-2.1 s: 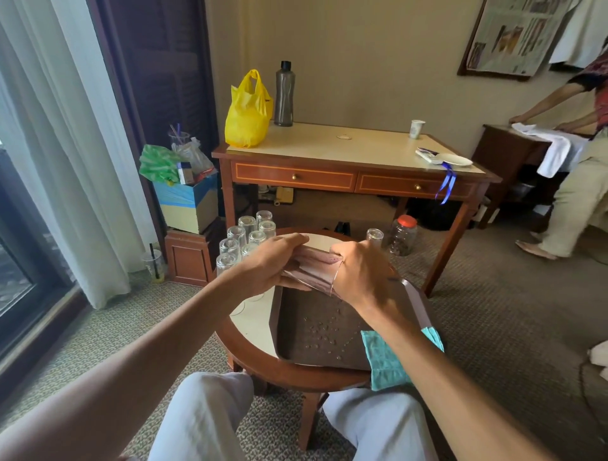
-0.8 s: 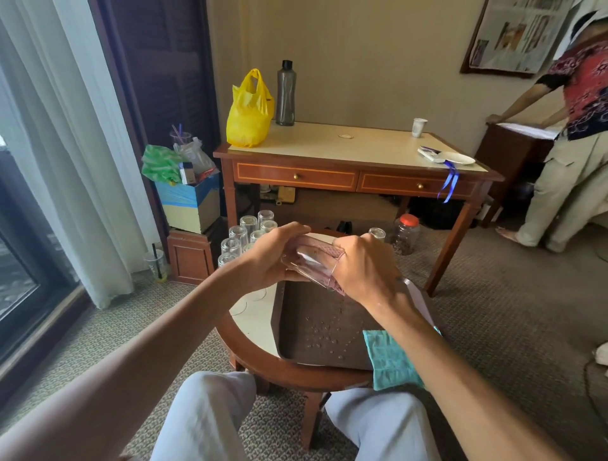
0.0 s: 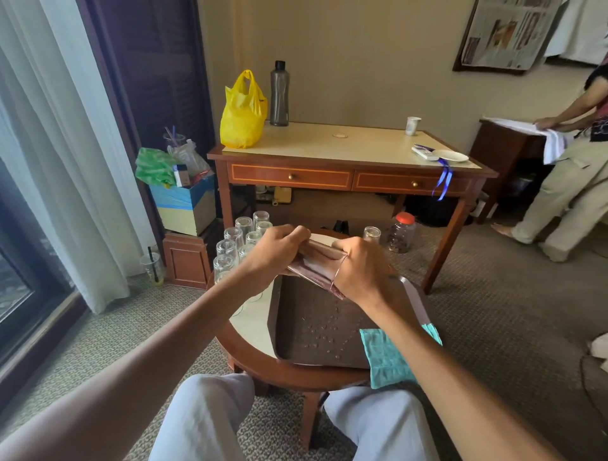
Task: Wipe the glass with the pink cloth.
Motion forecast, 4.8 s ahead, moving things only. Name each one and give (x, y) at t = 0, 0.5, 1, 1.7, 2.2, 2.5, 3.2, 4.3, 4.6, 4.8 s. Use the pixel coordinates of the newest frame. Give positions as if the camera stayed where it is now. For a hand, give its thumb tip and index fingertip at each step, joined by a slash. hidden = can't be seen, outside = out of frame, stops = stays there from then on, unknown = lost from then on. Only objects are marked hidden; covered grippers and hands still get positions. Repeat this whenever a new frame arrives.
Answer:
pink cloth: (318, 267) (315, 260) (314, 266) (315, 264) (317, 263) (312, 254) (315, 253) (331, 315) (326, 309) (327, 305)
clear drinking glass: (314, 264) (308, 259) (313, 257) (313, 254) (312, 247) (306, 260) (309, 257) (252, 294) (256, 301) (256, 300)
left hand: (307, 229)/(311, 243) (304, 224)/(311, 240) (305, 228)/(311, 235) (305, 223)/(310, 232) (301, 213)/(306, 228) (300, 221)/(306, 248) (303, 222)/(311, 242) (265, 294)/(254, 270) stops
right hand: (324, 254)/(334, 262) (324, 247)/(339, 258) (316, 248)/(319, 269) (309, 250)/(316, 265) (309, 244)/(303, 278) (322, 248)/(335, 257) (328, 245)/(335, 255) (333, 303)/(326, 302) (331, 299)/(324, 295) (331, 272)/(321, 285)

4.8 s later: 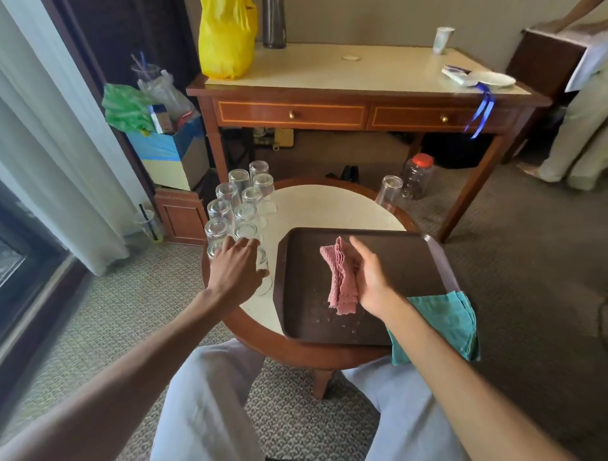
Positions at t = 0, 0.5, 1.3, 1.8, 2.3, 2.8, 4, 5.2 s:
pink cloth: (341, 277) (390, 229) (420, 205) (416, 209) (392, 213) (384, 226) (352, 231) (353, 215)
clear drinking glass: (389, 192) (389, 192) (391, 189) (382, 190) (342, 236) (317, 229) (344, 211) (345, 184)
left hand: (269, 270)/(255, 240) (334, 205)/(331, 198) (403, 195)/(383, 185) (393, 193)/(376, 185) (354, 229)/(331, 210) (337, 212)/(325, 210) (342, 203)/(341, 204) (352, 149)/(357, 164)
right hand: (347, 239)/(334, 252) (392, 195)/(376, 211) (436, 188)/(428, 196) (435, 189)/(422, 201) (412, 180)/(402, 198) (410, 189)/(399, 205) (367, 202)/(361, 192) (371, 169)/(336, 187)

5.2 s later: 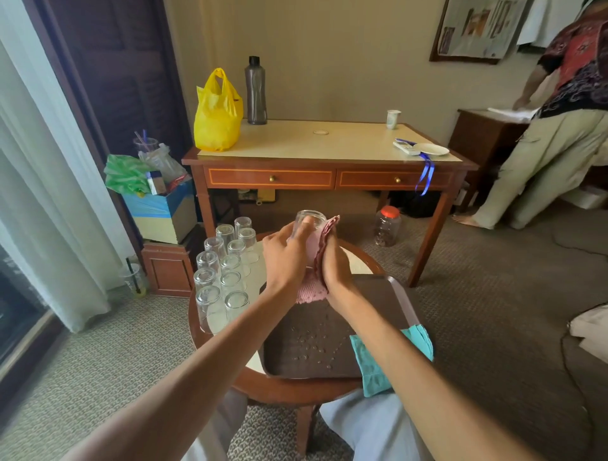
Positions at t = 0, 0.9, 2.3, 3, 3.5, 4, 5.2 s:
pink cloth: (315, 261) (316, 259) (319, 246) (313, 240) (317, 252) (312, 260) (317, 260)
clear drinking glass: (307, 238) (306, 240) (306, 242) (302, 231) (307, 227) (308, 221) (306, 228)
left hand: (310, 213)/(317, 223) (293, 224)/(300, 229) (292, 227)/(306, 231) (285, 211)/(302, 217) (286, 215)/(302, 220) (294, 198)/(299, 207) (293, 202)/(306, 221)
right hand: (327, 226)/(301, 240) (313, 230)/(312, 231) (313, 218)/(309, 229) (310, 202)/(304, 225) (305, 222)/(304, 223) (305, 230)/(301, 229) (310, 221)/(301, 240)

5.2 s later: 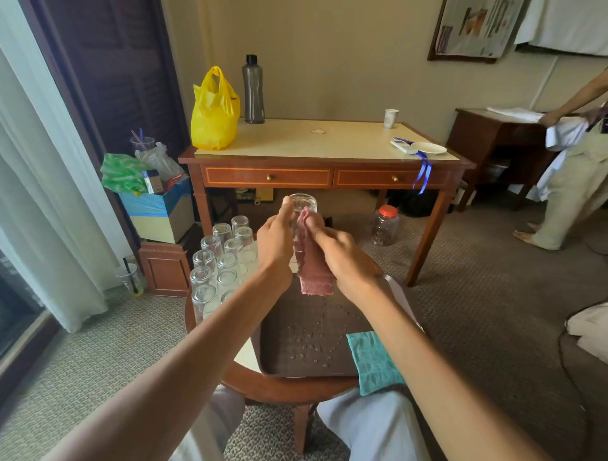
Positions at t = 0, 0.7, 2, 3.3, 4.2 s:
pink cloth: (313, 257) (310, 262) (305, 269) (317, 293) (333, 281)
clear drinking glass: (302, 224) (300, 231) (306, 236) (291, 230) (317, 266)
left hand: (289, 199)/(302, 217) (288, 207)/(295, 217) (290, 212)/(299, 222) (301, 218)/(303, 225) (320, 244)/(314, 253)
right hand: (306, 218)/(297, 236) (307, 222)/(298, 239) (308, 226)/(303, 238) (327, 256)/(306, 269) (361, 231)/(333, 237)

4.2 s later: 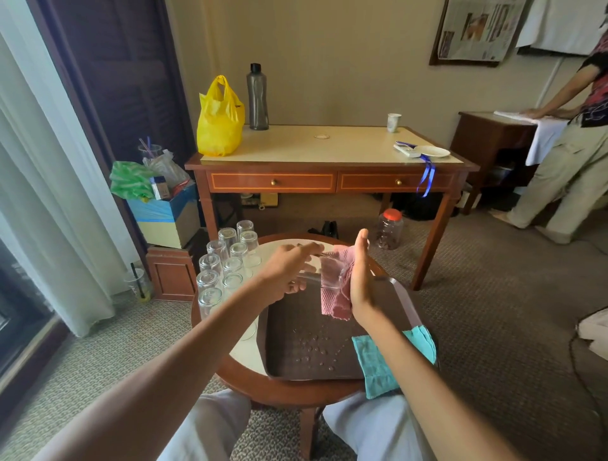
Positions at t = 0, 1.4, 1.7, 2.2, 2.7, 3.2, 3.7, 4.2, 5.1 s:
pink cloth: (337, 283) (350, 301) (332, 282) (359, 292) (345, 275) (342, 284) (338, 292) (327, 311) (306, 333)
clear drinking glass: (321, 269) (319, 268) (313, 255) (332, 264) (319, 246) (326, 253) (319, 262) (288, 269) (232, 353)
left hand: (324, 247)/(318, 256) (336, 255)/(330, 253) (296, 223)/(304, 237) (335, 241)/(331, 245) (296, 216)/(310, 234) (303, 223)/(317, 242) (311, 230)/(307, 240) (282, 234)/(279, 244) (255, 331)/(242, 317)
right hand: (364, 234)/(337, 240) (320, 251)/(308, 269) (335, 225)/(322, 248) (325, 242)/(317, 274) (342, 213)/(334, 246) (350, 225)/(337, 252) (329, 234)/(311, 265) (325, 255)/(309, 273) (311, 314)/(290, 315)

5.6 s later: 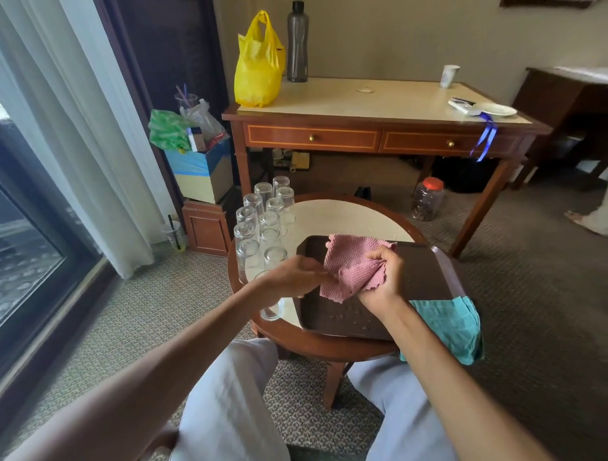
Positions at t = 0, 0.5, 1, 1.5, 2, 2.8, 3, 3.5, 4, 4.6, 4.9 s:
pink cloth: (351, 267) (336, 259) (339, 268) (345, 265) (353, 233) (322, 279) (319, 284) (350, 271) (345, 263) (341, 245) (347, 253)
clear drinking glass: (271, 300) (271, 300) (271, 300) (271, 300) (271, 300) (273, 295) (282, 281) (318, 252) (336, 254) (335, 247) (352, 242)
left hand: (338, 274)/(334, 279) (328, 230)/(327, 233) (332, 284)/(333, 243) (327, 263)/(322, 265) (322, 257)/(318, 247) (283, 310)/(269, 278) (290, 301)/(285, 264) (318, 263)/(322, 223) (330, 224)/(327, 241) (329, 229)/(338, 246) (330, 208)/(342, 224)
right hand: (364, 254)/(355, 247) (352, 255)/(358, 253) (345, 282)/(349, 246) (354, 258)/(356, 262) (369, 223)/(360, 224) (313, 255)/(305, 265) (302, 262)/(307, 267) (330, 253)/(319, 255) (330, 249)/(338, 255) (347, 238)/(363, 239) (340, 228)/(342, 263)

